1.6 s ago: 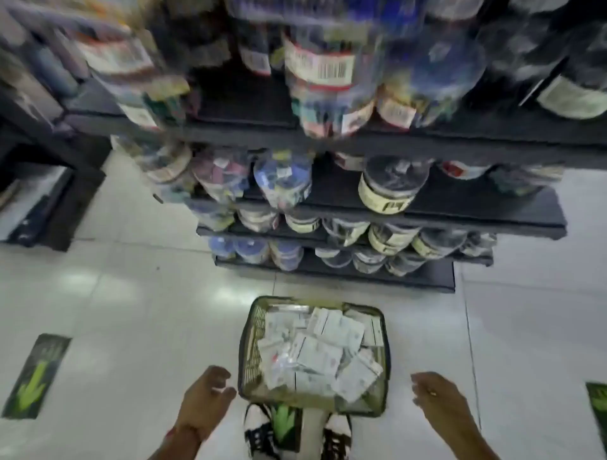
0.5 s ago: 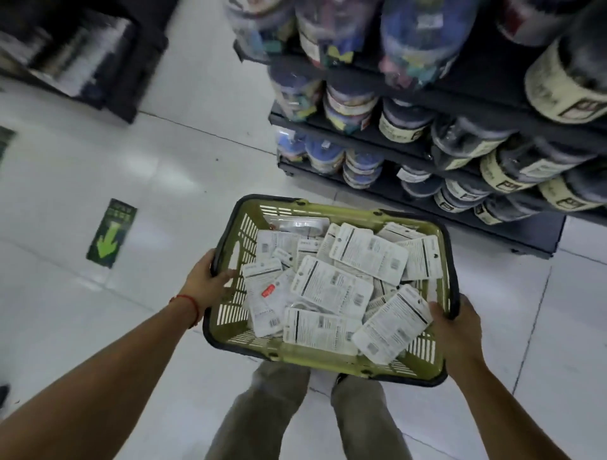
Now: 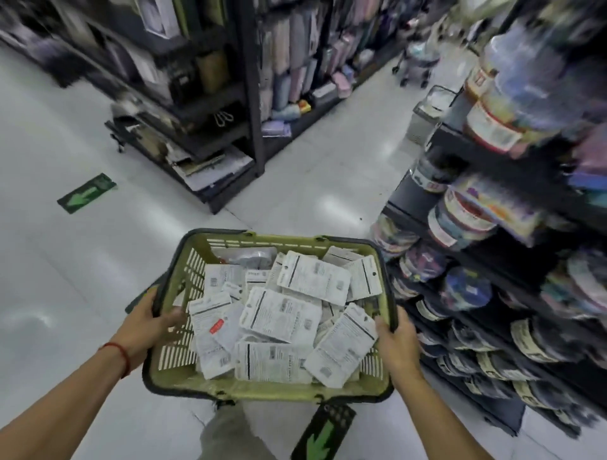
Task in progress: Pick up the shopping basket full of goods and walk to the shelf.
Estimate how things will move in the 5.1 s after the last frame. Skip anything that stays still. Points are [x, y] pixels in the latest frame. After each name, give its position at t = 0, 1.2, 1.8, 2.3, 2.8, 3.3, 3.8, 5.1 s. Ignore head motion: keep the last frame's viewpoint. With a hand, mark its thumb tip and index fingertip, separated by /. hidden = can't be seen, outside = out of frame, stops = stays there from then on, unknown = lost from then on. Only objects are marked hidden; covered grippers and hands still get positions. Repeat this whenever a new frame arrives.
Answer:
green shopping basket: [272, 316] [336, 80] [395, 31] outside outside outside outside [459, 72]
left hand: [185, 311]/[178, 295] [291, 58]/[293, 52] [358, 9]/outside outside outside outside outside [465, 65]/[466, 63]
right hand: [378, 315]/[384, 306] [391, 94]/[397, 100] [436, 53]/[439, 56] [461, 10]/[462, 12] outside/[482, 4] outside [500, 16]/[500, 24] [449, 83]/[447, 85]

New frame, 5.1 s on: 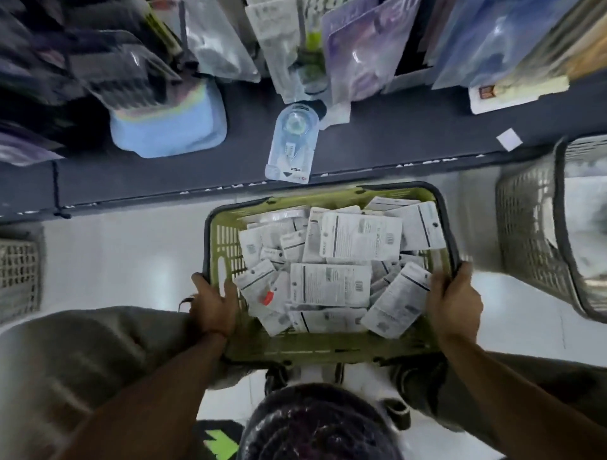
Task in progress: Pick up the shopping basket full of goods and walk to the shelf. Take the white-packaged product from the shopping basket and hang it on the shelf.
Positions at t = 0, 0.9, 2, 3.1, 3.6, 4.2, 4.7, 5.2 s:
green shopping basket: [332, 275] [295, 386] stops
white correction tape pack: hidden [271, 253] [311, 250] [305, 258] [281, 249] [313, 266] [184, 181] outside
white correction tape pack: hidden [418, 239] [410, 226] [345, 264] [310, 258] [335, 282] [231, 196] outside
white correction tape pack: hidden hidden hidden hidden [393, 309] [343, 367] outside hidden
left hand: [231, 281]/[212, 285] [287, 277]/[258, 245] [310, 248]/[311, 232] [305, 253]/[317, 230] [311, 266]/[301, 230] [341, 290]/[323, 260] [252, 212]/[237, 140] outside
right hand: [441, 272]/[450, 276] [380, 288]/[431, 281] [422, 225]/[436, 200] [354, 227]/[350, 231] [396, 289]/[406, 272] [373, 231]/[364, 217] [289, 145]/[317, 138] outside

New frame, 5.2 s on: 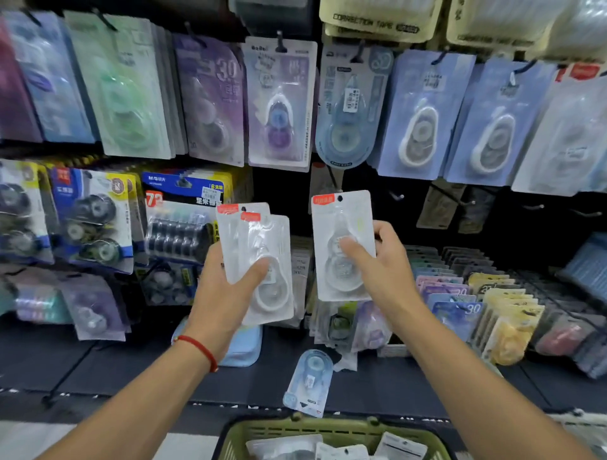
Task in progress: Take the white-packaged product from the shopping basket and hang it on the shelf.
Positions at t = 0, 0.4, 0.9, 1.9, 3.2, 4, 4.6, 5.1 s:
white correction tape pack: [230, 248] [228, 240] [250, 252] [267, 261] [340, 238] [328, 221] stops
white correction tape pack: [266, 268] [261, 263] [288, 271] [346, 237] [324, 184] hidden hidden hidden
white correction tape pack: [343, 246] [330, 231] [323, 195] [323, 195] hidden hidden hidden hidden
left hand: [266, 257]/[248, 240] [262, 255]/[241, 232] [288, 269]/[268, 248] [272, 275]/[263, 251] [323, 290]/[307, 251] [234, 289]/[238, 246] outside outside
right hand: [344, 239]/[354, 230] [347, 224]/[346, 220] [339, 215]/[358, 210] [355, 232]/[357, 225] [352, 234]/[352, 227] [344, 227]/[354, 216] outside outside

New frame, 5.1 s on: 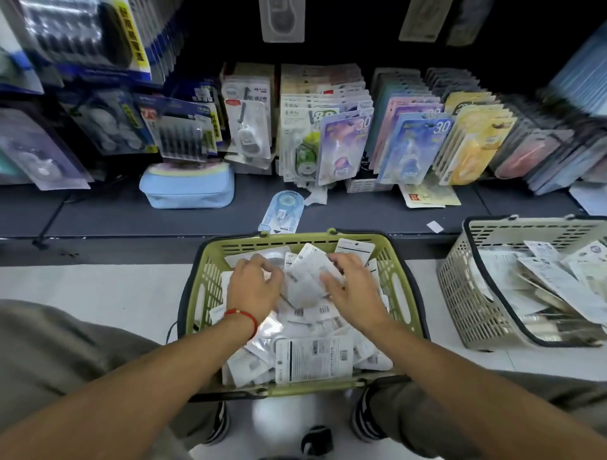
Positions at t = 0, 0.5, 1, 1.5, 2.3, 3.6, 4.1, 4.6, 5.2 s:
white correction tape pack: [275, 280] [268, 277] [273, 267] [237, 259] [235, 251] [252, 246] [249, 183] [211, 74] outside
white correction tape pack: [313, 272] [317, 272] [310, 257] [267, 268] [260, 273] [268, 253] [265, 192] [230, 82] [175, 23]
white correction tape pack: hidden hidden hidden [309, 283] [307, 295] [287, 250] [291, 197] [259, 82] [203, 23]
white correction tape pack: [354, 252] [354, 252] [354, 252] [354, 252] [354, 252] [351, 254] [320, 206] [315, 75] [289, 8]
left hand: [279, 268]/[273, 271] [266, 276]/[270, 262] [287, 260]/[282, 250] [266, 275]/[257, 256] [260, 280]/[259, 257] [290, 261]/[268, 235] [299, 214]/[266, 172] [270, 102]/[239, 52] [222, 39]/outside
right hand: [324, 271]/[324, 259] [331, 304]/[333, 266] [327, 265]/[319, 263] [297, 314]/[322, 282] [296, 313]/[323, 290] [362, 250]/[360, 255] [322, 168]/[304, 164] [298, 36]/[306, 71] outside

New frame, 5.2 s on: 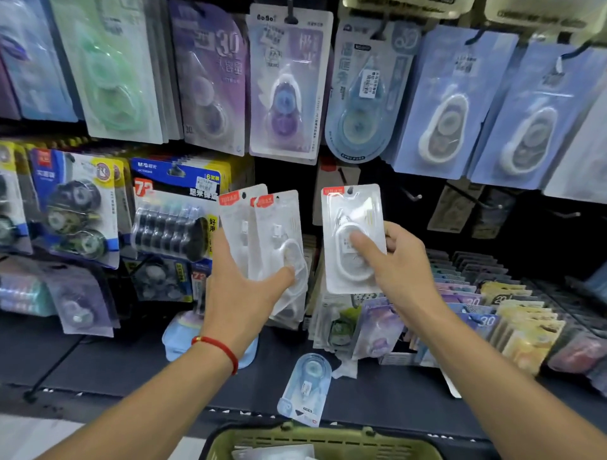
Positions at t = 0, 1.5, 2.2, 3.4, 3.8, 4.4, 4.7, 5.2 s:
white correction tape pack: [237, 232] [249, 228] [273, 237] [351, 236] [352, 240] [336, 206] [332, 197] [337, 226]
white correction tape pack: [258, 251] [286, 251] [320, 246] [343, 174] hidden hidden hidden hidden
white correction tape pack: [282, 251] [357, 238] [357, 202] hidden hidden hidden hidden hidden
white correction tape pack: [354, 239] [339, 178] hidden hidden hidden hidden hidden hidden
left hand: [296, 267]/[243, 216] [296, 259]/[265, 221] [316, 254]/[287, 232] [327, 292]/[317, 237] [337, 294]/[329, 237] [224, 289]/[224, 233] [218, 295]/[219, 238] [265, 395]/[297, 347]
right hand: [354, 230]/[357, 228] [358, 236]/[366, 230] [328, 257]/[330, 250] [355, 241]/[359, 232] [358, 240]/[362, 225] [321, 262]/[327, 224] [329, 252]/[328, 213] [370, 393]/[362, 384]

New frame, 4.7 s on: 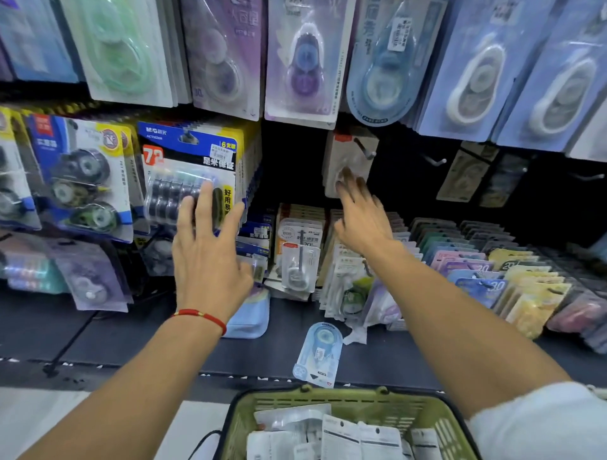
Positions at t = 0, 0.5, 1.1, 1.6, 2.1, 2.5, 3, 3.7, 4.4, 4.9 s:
white correction tape pack: [348, 164] [355, 194] stops
white correction tape pack: hidden outside outside [375, 459] [319, 445] [313, 450] [269, 401] [305, 441] [295, 436] [324, 400]
white correction tape pack: hidden hidden hidden outside outside [335, 454] [296, 398] [317, 434] [304, 431] [331, 392]
white correction tape pack: hidden outside outside outside outside outside outside outside outside [369, 430]
white correction tape pack: hidden hidden hidden hidden hidden hidden hidden hidden outside [388, 398]
left hand: [239, 266]/[237, 208] [291, 358]/[319, 314] outside [357, 458]/[360, 421] [315, 429]/[314, 417] [343, 456]/[326, 427] [296, 405]/[284, 377] [336, 452]/[327, 412] [333, 455]/[312, 413] [367, 426]/[347, 372]
right hand: [343, 221]/[342, 182] [389, 354]/[380, 347] outside/[398, 456] [396, 425]/[391, 433] outside [357, 459]/[350, 459] outside [350, 436]/[349, 436] outside [395, 429]/[395, 367]

